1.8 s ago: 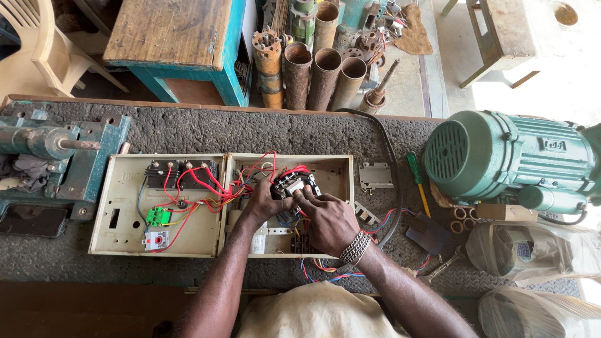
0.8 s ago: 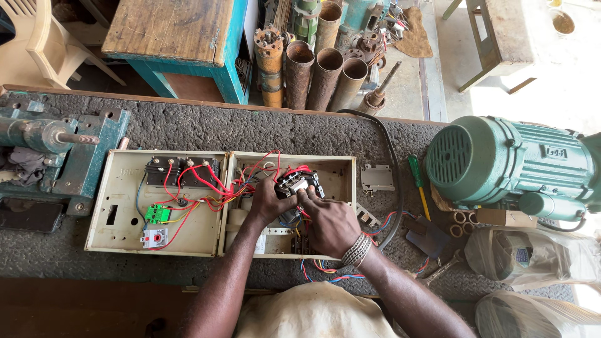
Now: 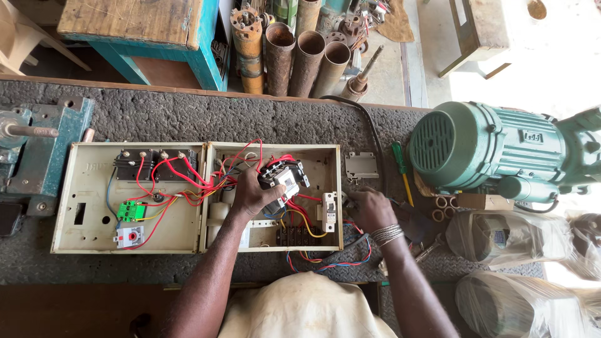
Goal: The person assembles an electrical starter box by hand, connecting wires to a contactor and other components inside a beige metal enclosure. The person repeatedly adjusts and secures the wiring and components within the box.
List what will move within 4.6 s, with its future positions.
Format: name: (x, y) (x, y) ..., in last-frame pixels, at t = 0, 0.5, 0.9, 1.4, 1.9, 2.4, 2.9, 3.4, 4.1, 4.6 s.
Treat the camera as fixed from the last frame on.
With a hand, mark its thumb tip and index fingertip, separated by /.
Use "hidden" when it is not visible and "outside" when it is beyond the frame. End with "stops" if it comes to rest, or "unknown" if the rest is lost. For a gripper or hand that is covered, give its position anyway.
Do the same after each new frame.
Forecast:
small grey slotted contact block: (350, 200) (352, 201) (358, 186) (354, 190) (331, 230) (328, 251) (335, 262) (327, 261) (322, 205) (285, 197)
right hand: (351, 205)/(348, 194) (350, 210)/(354, 193) (356, 196)/(362, 187) (353, 195)/(356, 186) (332, 222)/(338, 202) (333, 234)/(333, 216) (345, 244)/(331, 227) (342, 241)/(321, 235) (325, 203)/(320, 191) (307, 197)/(296, 194)

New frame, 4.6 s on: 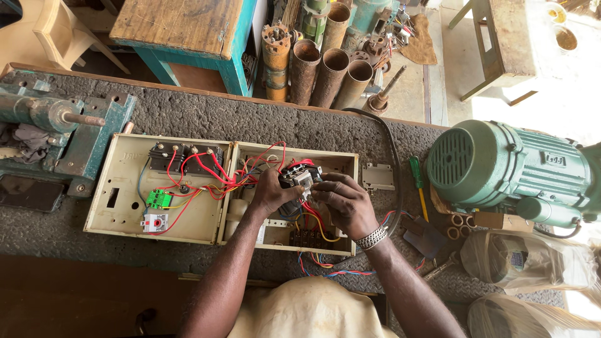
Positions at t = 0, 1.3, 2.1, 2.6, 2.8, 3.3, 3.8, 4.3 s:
small grey slotted contact block: (308, 189) (305, 191) (306, 189) (307, 192) (307, 191) (307, 189) (310, 188) (332, 176)
right hand: (324, 199)/(315, 194) (316, 196)/(310, 186) (316, 192)/(310, 183) (318, 194)/(310, 185) (319, 191)/(314, 184) (318, 191)/(314, 184) (318, 189)/(315, 183) (333, 175)/(345, 162)

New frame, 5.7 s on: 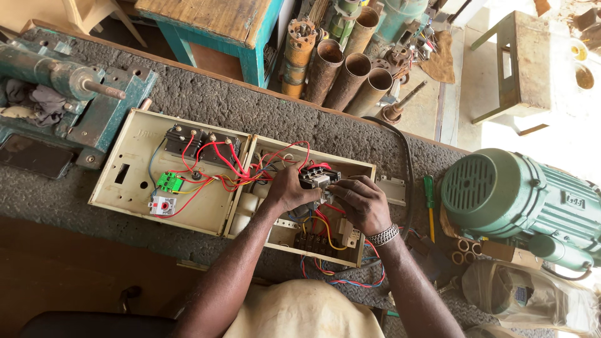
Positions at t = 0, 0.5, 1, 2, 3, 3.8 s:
left hand: (320, 195)/(314, 176) (325, 196)/(314, 174) (327, 196)/(312, 170) (324, 190)/(313, 167) (320, 195)/(308, 153) (322, 203)/(299, 170)

